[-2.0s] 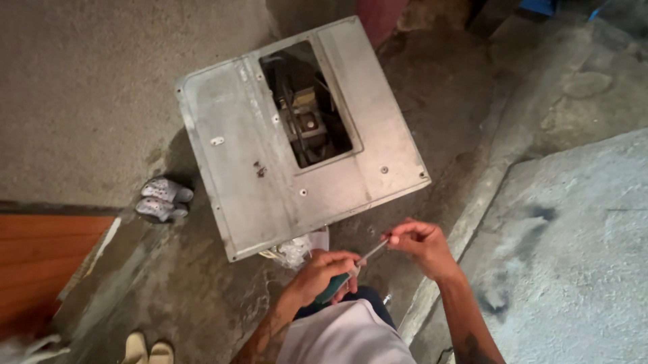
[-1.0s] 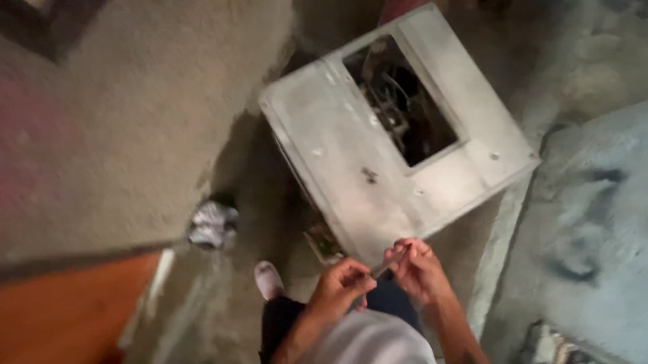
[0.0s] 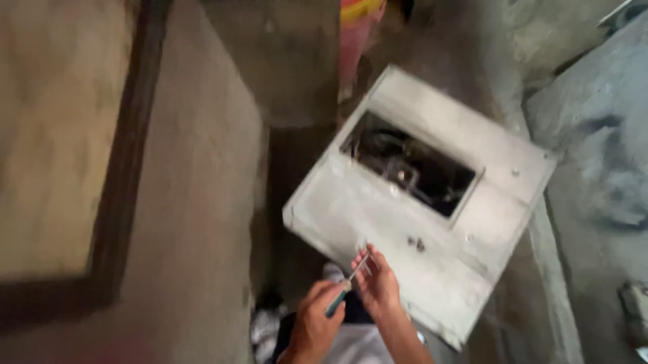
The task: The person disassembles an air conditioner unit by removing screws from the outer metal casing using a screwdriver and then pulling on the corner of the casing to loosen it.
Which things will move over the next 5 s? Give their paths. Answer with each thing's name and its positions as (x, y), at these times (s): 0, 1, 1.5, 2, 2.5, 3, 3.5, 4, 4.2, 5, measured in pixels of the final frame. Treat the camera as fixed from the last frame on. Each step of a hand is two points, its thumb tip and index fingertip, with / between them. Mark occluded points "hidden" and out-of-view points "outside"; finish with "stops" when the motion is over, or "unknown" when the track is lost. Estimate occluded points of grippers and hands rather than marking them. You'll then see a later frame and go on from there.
teal and white handled screwdriver: (346, 284) (362, 70) (370, 63) (372, 68) (386, 64) (364, 80) (369, 76) (374, 72) (372, 68) (377, 58)
small dark screw: (369, 252) (373, 91) (374, 88) (375, 85) (379, 81) (396, 80) (401, 69) (401, 70) (401, 73) (394, 70)
left hand: (343, 303)/(341, 284) (353, 74)/(361, 67) (363, 64)/(369, 60) (369, 68)/(365, 68) (383, 71)/(369, 61) (377, 63)/(365, 58) (379, 68)/(386, 67) (383, 68)/(383, 56) (389, 57)/(380, 57) (376, 61)/(375, 64)
right hand: (375, 248)/(368, 244) (368, 89)/(369, 91) (371, 84)/(371, 89) (371, 82)/(364, 82) (375, 82)/(373, 77) (364, 89)/(366, 88) (371, 86)/(371, 80) (368, 85)/(369, 82) (369, 84)/(371, 80) (394, 87)/(400, 77)

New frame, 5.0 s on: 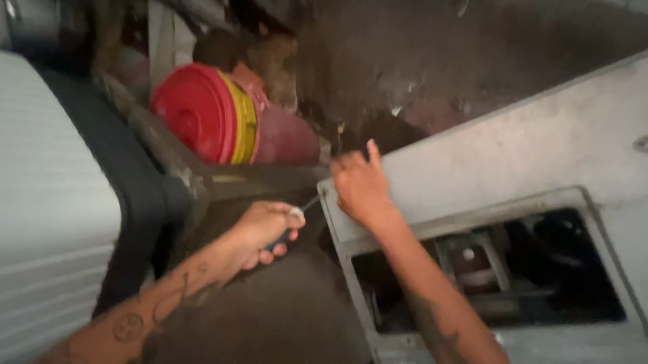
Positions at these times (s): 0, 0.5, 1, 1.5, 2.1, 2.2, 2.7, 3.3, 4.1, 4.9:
teal and white handled screwdriver: (296, 215) (298, 212) (300, 220) (297, 214) (302, 199) (297, 209) (296, 212) (305, 204) (298, 215) (290, 215)
left hand: (299, 221)/(303, 220) (294, 223)/(302, 217) (301, 219)/(302, 211) (299, 228)/(299, 208) (295, 224)/(304, 201) (297, 215)/(297, 212) (297, 221)/(297, 198) (289, 221)/(298, 205) (305, 216)/(304, 223) (289, 224)/(295, 222)
right hand: (345, 183)/(336, 166) (330, 186)/(326, 185) (323, 186)/(328, 178) (324, 189)/(331, 187) (322, 189)/(330, 186) stops

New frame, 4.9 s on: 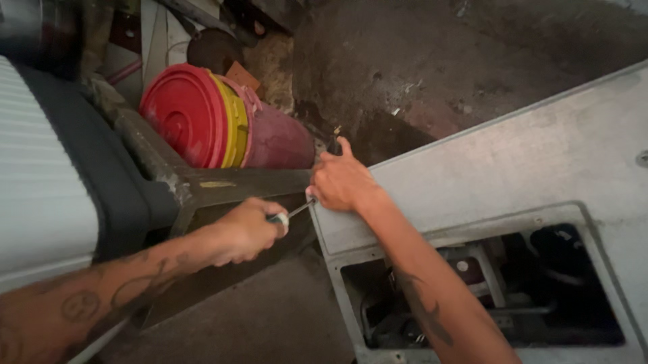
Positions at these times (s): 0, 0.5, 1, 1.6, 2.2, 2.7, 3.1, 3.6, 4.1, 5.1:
teal and white handled screwdriver: (281, 219) (281, 220) (298, 202) (283, 215) (281, 215) (295, 205) (276, 212) (276, 212) (280, 211) hidden
left hand: (281, 229)/(287, 227) (281, 233)/(281, 210) (274, 219)/(278, 210) (273, 225)/(287, 214) (278, 223)/(286, 216) (275, 226)/(275, 216) (273, 218)/(278, 216) (274, 224)/(279, 190) (269, 232)/(280, 207) (294, 210)/(282, 215)
right hand: (310, 191)/(322, 189) (312, 190)/(321, 189) (309, 192)/(321, 189) (309, 193)/(318, 187) (310, 194)/(319, 190) (308, 193)/(322, 190) (309, 198)/(320, 193) (307, 197)/(318, 190) (306, 200)/(316, 194) (306, 197)/(304, 186)

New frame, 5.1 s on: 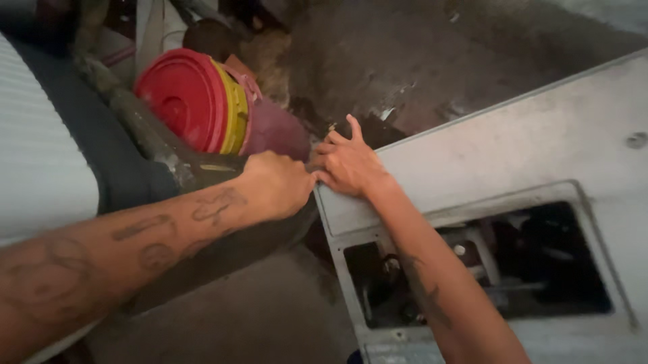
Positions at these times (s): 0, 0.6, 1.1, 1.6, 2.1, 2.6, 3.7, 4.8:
teal and white handled screwdriver: hidden outside outside outside outside outside (353, 288) (366, 242)
small dark screw: hidden hidden hidden outside outside outside (377, 231) hidden
left hand: (306, 185)/(292, 190) outside outside outside outside outside (348, 298)/(344, 280) (378, 260)/(357, 245)
right hand: (316, 176)/(315, 166) outside outside outside outside outside (376, 243)/(379, 229) (371, 226)/(362, 225)

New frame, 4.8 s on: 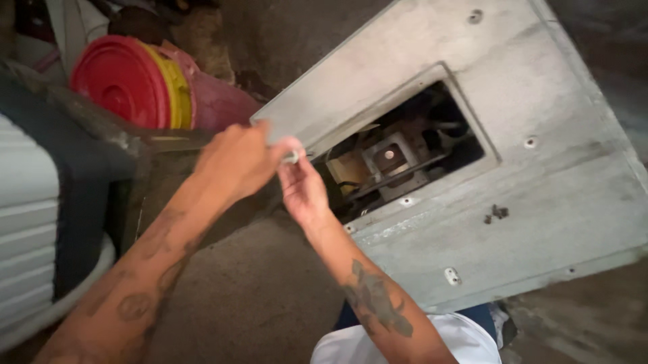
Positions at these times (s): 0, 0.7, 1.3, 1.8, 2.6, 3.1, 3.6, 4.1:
left hand: (286, 151)/(271, 148) (277, 163)/(272, 149) (286, 167)/(275, 144) (279, 180)/(285, 150) (277, 168)/(282, 143) (279, 162)/(273, 141) (280, 155)/(274, 145) (254, 136)/(272, 153)

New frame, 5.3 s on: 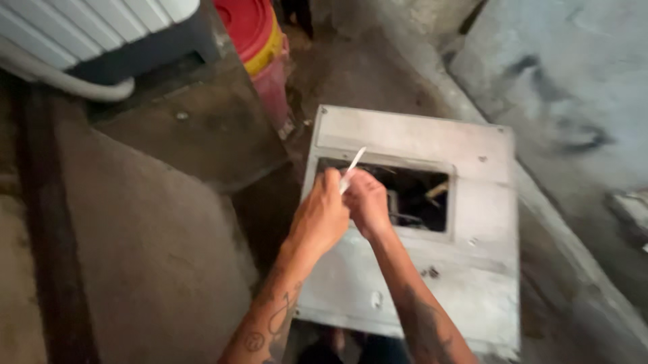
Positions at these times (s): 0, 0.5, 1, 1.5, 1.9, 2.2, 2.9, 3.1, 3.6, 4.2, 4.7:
teal and white handled screwdriver: (344, 183) (397, 264) (429, 293) (472, 284) (476, 282) (474, 282) (519, 225) (522, 194) (512, 176) (516, 168) (522, 161)
small dark screw: hidden hidden (439, 264) (483, 228) (499, 239) (505, 236) (515, 189) (503, 169) (493, 162) (489, 162) (487, 160)
left hand: (342, 200)/(337, 183) (413, 268)/(399, 255) (443, 299)/(421, 281) (484, 296)/(474, 269) (484, 298)/(479, 267) (473, 286)/(474, 263) (521, 243)/(510, 220) (525, 204)/(513, 190) (516, 176)/(502, 175) (517, 166)/(513, 181) (526, 158)/(517, 170)
right hand: (350, 178)/(342, 180) (442, 257)/(437, 250) (440, 267)/(437, 264) (496, 227)/(488, 222) (507, 238)/(499, 234) (515, 235)/(503, 234) (522, 193)/(514, 193) (507, 170)/(500, 170) (493, 168)/(487, 166) (492, 165)/(482, 164) (491, 164)/(482, 163)

